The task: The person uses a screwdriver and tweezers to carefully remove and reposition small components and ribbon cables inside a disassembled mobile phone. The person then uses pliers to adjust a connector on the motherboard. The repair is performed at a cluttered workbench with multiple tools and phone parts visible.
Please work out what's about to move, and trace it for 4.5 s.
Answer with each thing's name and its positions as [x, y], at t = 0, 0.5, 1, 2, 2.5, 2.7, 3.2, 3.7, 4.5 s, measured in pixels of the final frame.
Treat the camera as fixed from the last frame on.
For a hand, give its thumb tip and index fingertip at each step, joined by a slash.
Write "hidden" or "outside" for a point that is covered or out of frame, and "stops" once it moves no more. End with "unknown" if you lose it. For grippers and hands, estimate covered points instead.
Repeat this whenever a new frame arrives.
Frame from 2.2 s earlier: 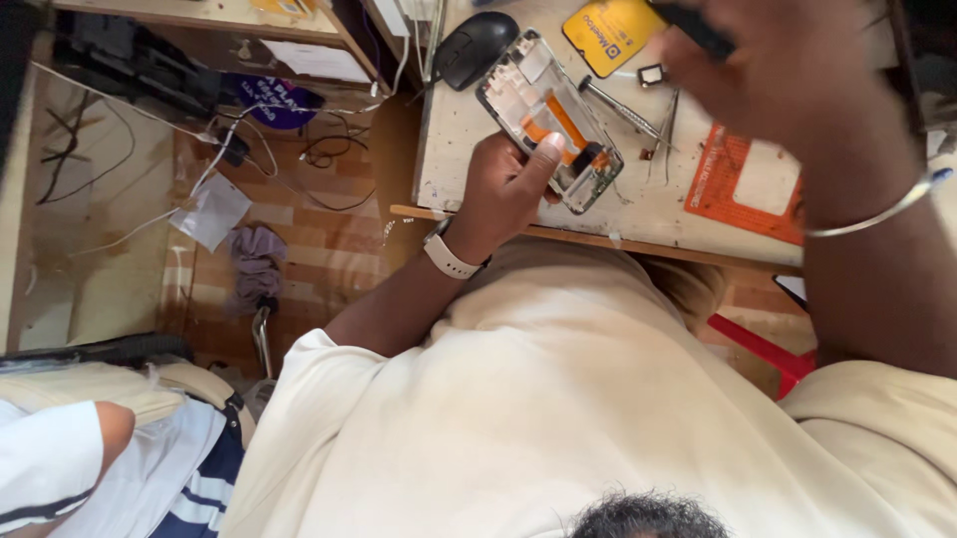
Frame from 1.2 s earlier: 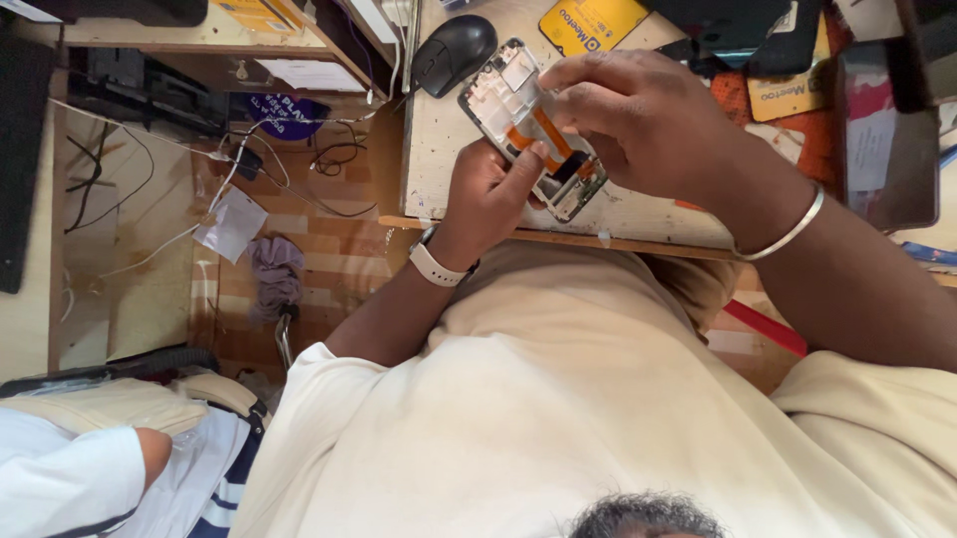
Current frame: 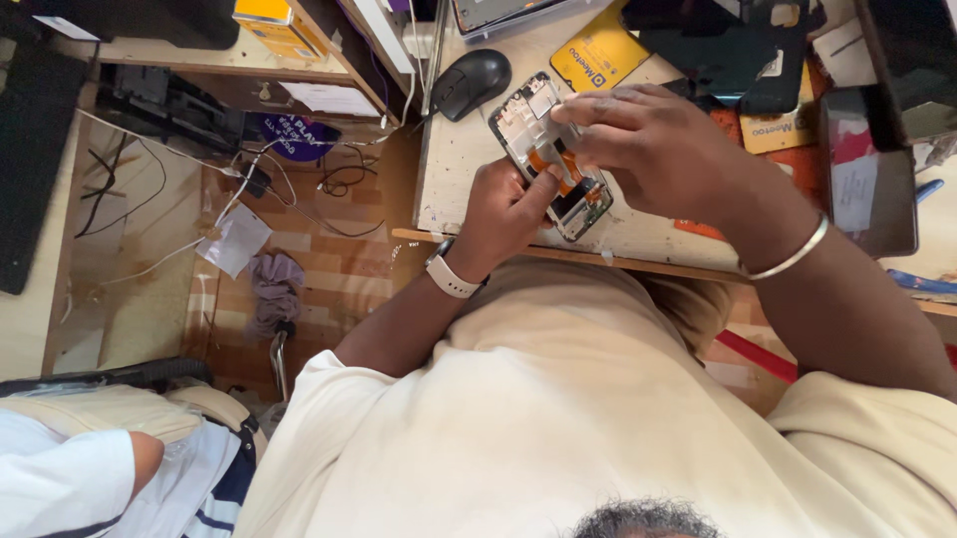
opened phone chassis with orange ribbon cables: [550, 155] [536, 145] [540, 146] [544, 156] [539, 149] [532, 143] stops
left hand: [556, 166]/[561, 181] [542, 159]/[554, 163] [547, 161]/[559, 168] [551, 167]/[554, 179] [546, 163]/[548, 182] [534, 152]/[548, 160] [532, 152]/[547, 162] [536, 155]/[548, 160] [535, 154]/[541, 175]
right hand: [607, 167]/[593, 161] [593, 169]/[568, 129] [592, 164]/[566, 163] [630, 178]/[603, 176] [602, 173]/[583, 157] [591, 170]/[557, 122] [598, 166]/[568, 162] [597, 163]/[583, 162] [594, 164]/[575, 152]

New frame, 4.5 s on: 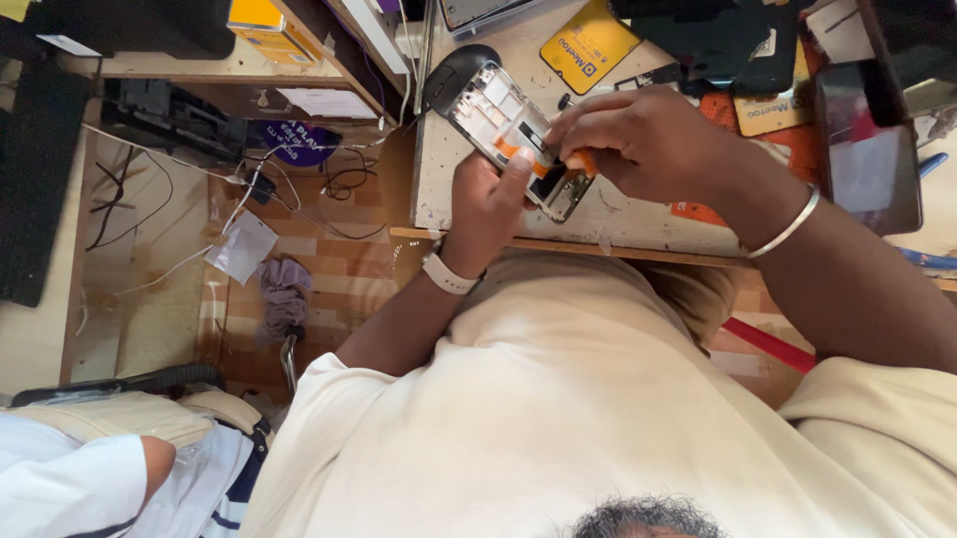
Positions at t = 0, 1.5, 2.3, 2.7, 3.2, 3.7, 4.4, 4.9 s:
opened phone chassis with orange ribbon cables: [520, 142] [504, 131] [540, 150] [505, 124] [502, 128] [513, 140] [528, 165] [503, 130]
left hand: [526, 152]/[533, 173] [521, 149]/[532, 163] [548, 166]/[543, 189] [511, 139]/[533, 147] [520, 144]/[534, 155] [530, 157]/[538, 146] [543, 175]/[540, 161] [509, 141]/[529, 143]
right hand: [585, 159]/[564, 149] [564, 146]/[558, 136] [605, 180]/[579, 180] [585, 112]/[601, 101] [568, 147]/[563, 126] [563, 151]/[568, 135] [560, 148]/[558, 158] [565, 142]/[556, 121]

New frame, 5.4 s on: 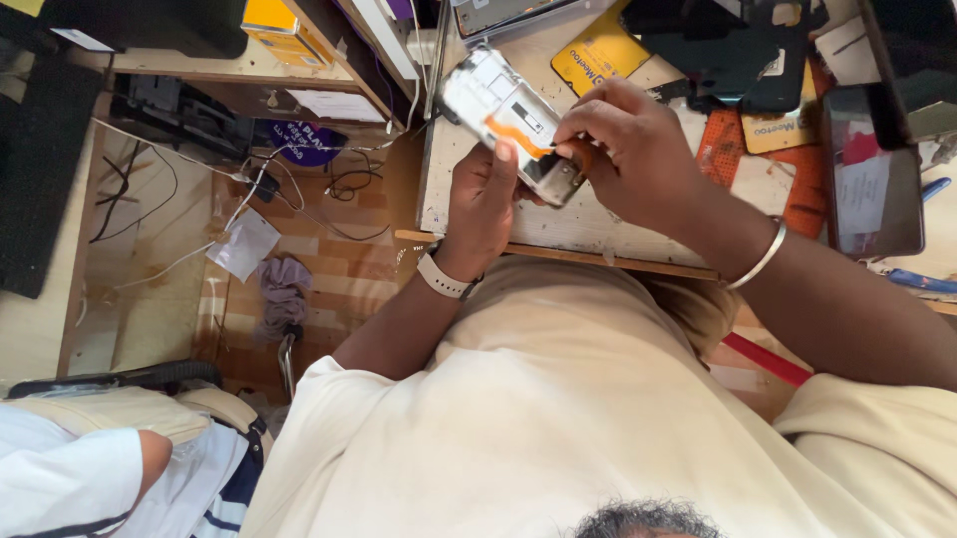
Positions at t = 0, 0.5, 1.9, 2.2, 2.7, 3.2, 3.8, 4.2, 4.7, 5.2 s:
opened phone chassis with orange ribbon cables: [513, 127] [530, 104] [532, 95] [537, 103] [538, 99] [548, 111] [546, 107] [543, 99] [552, 97] [565, 69]
left hand: [512, 144]/[540, 145] [538, 159]/[543, 138] [536, 153]/[501, 88] [541, 155]/[525, 90] [551, 149]/[554, 117] [554, 155]/[564, 131] [551, 149]/[559, 140] [548, 143]/[554, 131] [563, 160]/[560, 140] [560, 132]/[563, 116]
right hand: [568, 148]/[563, 137] [580, 153]/[556, 137] [569, 157]/[558, 127] [572, 156]/[561, 141] [571, 153]/[562, 138] [581, 167]/[562, 150] [579, 155]/[566, 138] [577, 133]/[569, 113] [575, 128]/[588, 128] [586, 103]/[597, 96]

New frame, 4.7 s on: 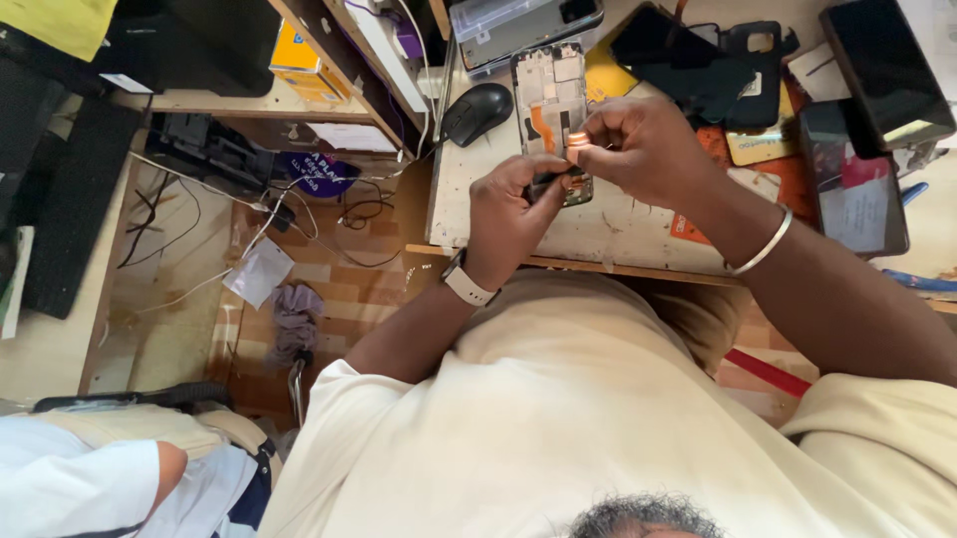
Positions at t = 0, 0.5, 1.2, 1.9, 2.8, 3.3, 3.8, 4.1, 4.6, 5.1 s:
opened phone chassis with orange ribbon cables: [553, 124] [565, 99] [576, 96] [575, 90] [576, 90] [572, 91] [570, 103] [569, 105] [570, 96] [566, 88]
left hand: [565, 180]/[562, 163] [561, 155]/[563, 140] [565, 153]/[576, 138] [575, 147]/[574, 128] [584, 143]/[583, 126] [586, 141]/[587, 125] [582, 160]/[586, 153] [577, 163]/[584, 156] [580, 146]/[584, 131] [586, 151]/[583, 129]
right hand: [575, 152]/[588, 152] [585, 128]/[595, 122] [597, 123]/[602, 116] [591, 110]/[608, 108] [589, 110]/[601, 90] [588, 122]/[582, 103] [590, 130]/[590, 118] [587, 129]/[585, 118] [589, 132]/[580, 109] [590, 124]/[581, 91]

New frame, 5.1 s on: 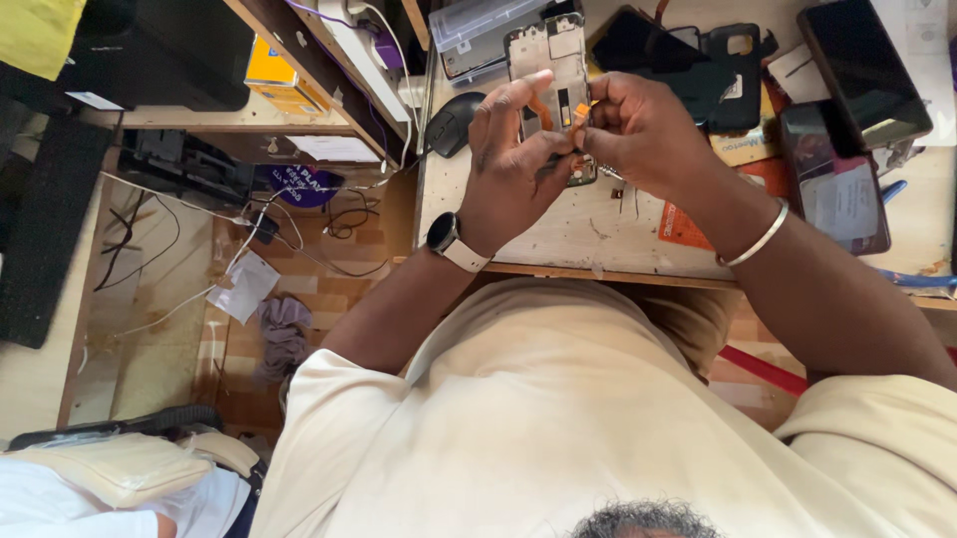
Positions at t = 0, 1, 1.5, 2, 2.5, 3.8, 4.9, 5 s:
opened phone chassis with orange ribbon cables: [550, 102] [552, 115] [550, 124] [556, 120] [540, 113] [555, 92] [551, 106] [549, 105]
left hand: [573, 163]/[569, 142] [572, 165]/[576, 160] [573, 181]/[572, 174] [565, 161]/[554, 133] [564, 157]/[560, 147] [550, 137]/[559, 87] [553, 138]/[560, 93] [551, 138]/[556, 95]
right hand: [575, 136]/[565, 103] [577, 142]/[564, 119] [572, 148]/[565, 130] [576, 137]/[564, 120] [572, 136]/[553, 119] [585, 114]/[578, 100] [568, 116]/[577, 88] [566, 126]/[569, 102]

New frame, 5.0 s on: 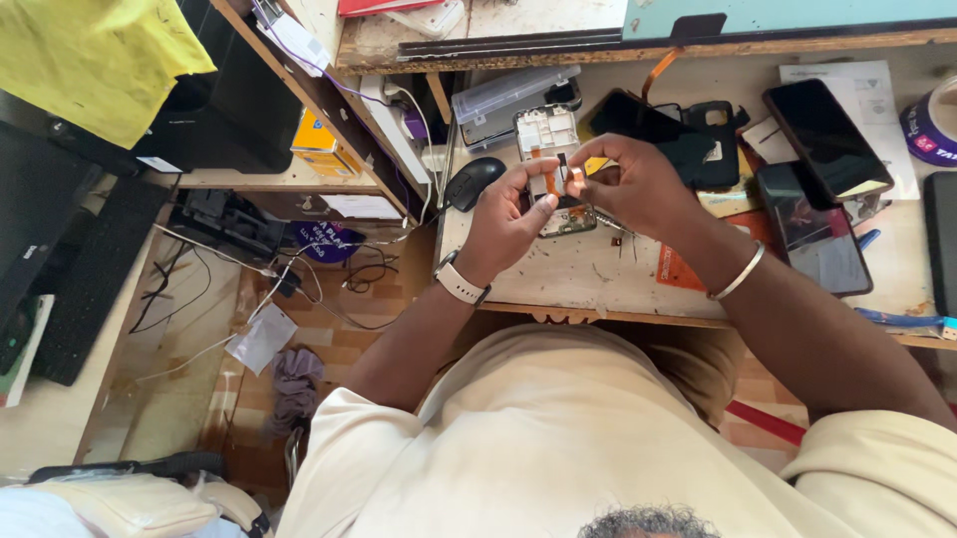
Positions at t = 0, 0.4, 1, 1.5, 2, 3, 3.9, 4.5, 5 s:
opened phone chassis with orange ribbon cables: [555, 170] [561, 173] [561, 176] [556, 180] [563, 168] [551, 196] [557, 166] [559, 164] [535, 153]
left hand: [557, 198]/[560, 162] [558, 206]/[562, 174] [577, 222]/[573, 195] [562, 222]/[564, 211] [567, 217]/[560, 202] [577, 239]/[567, 236] [559, 214]/[541, 214] [560, 210]/[551, 189] [542, 190]/[542, 172]
right hand: [570, 188]/[572, 168] [570, 188]/[569, 183] [575, 186]/[571, 188] [574, 196]/[567, 192] [577, 189]/[572, 182] [570, 205]/[563, 203] [576, 194]/[571, 185] [586, 186]/[575, 180] [590, 182]/[598, 162]

